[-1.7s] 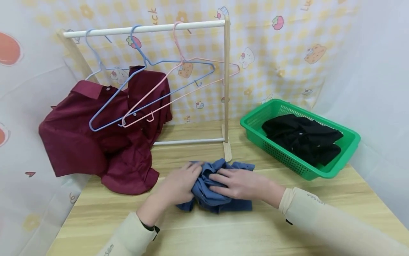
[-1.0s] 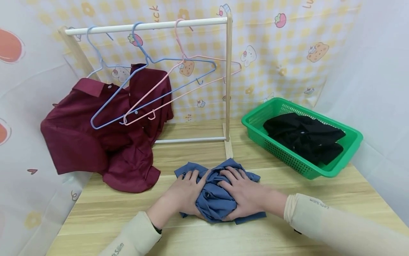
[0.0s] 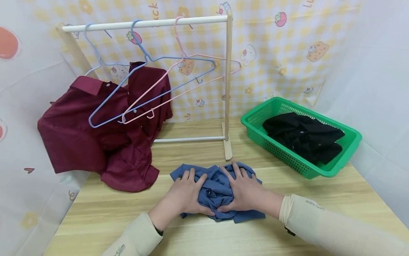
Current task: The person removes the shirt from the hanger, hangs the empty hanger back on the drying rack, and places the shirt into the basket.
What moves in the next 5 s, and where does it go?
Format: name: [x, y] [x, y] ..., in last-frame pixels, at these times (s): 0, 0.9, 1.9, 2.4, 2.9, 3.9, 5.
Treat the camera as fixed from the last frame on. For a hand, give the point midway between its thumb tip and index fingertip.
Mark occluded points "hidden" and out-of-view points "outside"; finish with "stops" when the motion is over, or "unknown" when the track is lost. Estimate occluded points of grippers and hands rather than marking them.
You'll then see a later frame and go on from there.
blue shirt: [217, 191] [216, 191] [215, 191] [216, 189] [236, 147] [273, 102] [270, 114]
left hand: [208, 194] [208, 192] [206, 190] [207, 184] [224, 143] [266, 104] [271, 126]
right hand: [217, 188] [217, 189] [224, 189] [229, 186] [246, 141] [280, 91] [275, 118]

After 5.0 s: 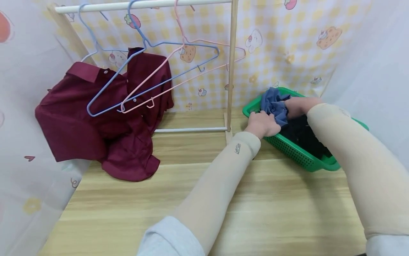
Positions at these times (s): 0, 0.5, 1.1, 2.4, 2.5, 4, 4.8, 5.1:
maroon shirt: [106, 116] [106, 116] [106, 116] [106, 116] [106, 116] [106, 118] [98, 114] [98, 120]
pale blue hanger: [102, 56] [102, 56] [102, 56] [102, 56] [102, 56] [94, 56] [80, 50] [76, 56]
left hand: [275, 118] [276, 106] [220, 130] [63, 97] [47, 90] [51, 96] [33, 96] [32, 106]
right hand: [280, 110] [271, 83] [258, 122] [231, 95] [230, 93] stops

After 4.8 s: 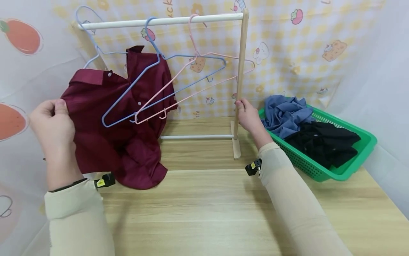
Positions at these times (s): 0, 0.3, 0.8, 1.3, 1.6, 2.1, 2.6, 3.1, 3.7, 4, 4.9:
maroon shirt: [115, 119] [114, 125] [117, 140] [121, 153] [122, 157] [123, 160] [122, 162] [120, 167] [117, 173] [115, 177] [190, 153]
pale blue hanger: [102, 61] [98, 67] [98, 90] [104, 117] [104, 126] [106, 133] [108, 135] [102, 145] [100, 157] [98, 164] [194, 122]
left hand: [60, 103] [58, 111] [60, 135] [61, 157] [60, 165] [62, 171] [59, 175] [52, 185] unknown
right hand: [235, 101] [235, 102] [235, 101] [235, 101] [235, 102] [235, 101] [235, 101] [235, 101] [235, 101] [235, 101] [243, 110]

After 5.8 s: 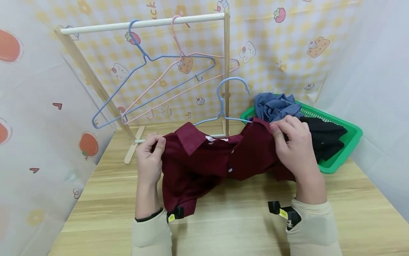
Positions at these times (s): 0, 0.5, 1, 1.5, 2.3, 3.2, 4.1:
maroon shirt: [217, 159] [216, 157] [221, 157] [223, 157] [228, 151] [229, 162] [228, 164]
pale blue hanger: [222, 127] [221, 125] [230, 127] [241, 125] [260, 114] [219, 137] [217, 139]
left hand: [163, 140] [157, 141] [164, 141] [172, 141] [159, 143] [168, 138] [170, 148]
right hand: [268, 126] [265, 124] [261, 124] [256, 123] [279, 113] [241, 127] [239, 128]

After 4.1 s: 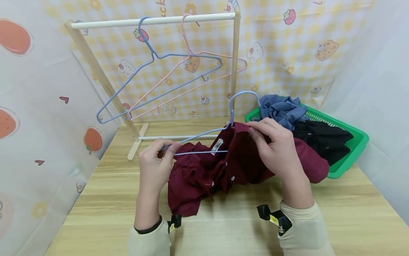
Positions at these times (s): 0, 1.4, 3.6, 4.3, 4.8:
maroon shirt: [233, 164] [223, 175] [220, 177] stops
pale blue hanger: [224, 139] [152, 120] [55, 59] [104, 64] [114, 72]
left hand: [176, 146] [104, 144] outside [54, 80] [62, 86]
right hand: [246, 128] [252, 138] [229, 77] stops

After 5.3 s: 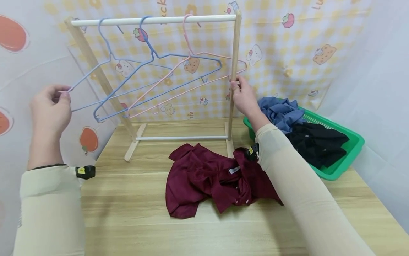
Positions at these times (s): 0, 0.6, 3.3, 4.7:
maroon shirt: [219, 178] [219, 178] [231, 183] [231, 191]
right hand: [230, 79] [235, 76] [237, 174] [232, 187]

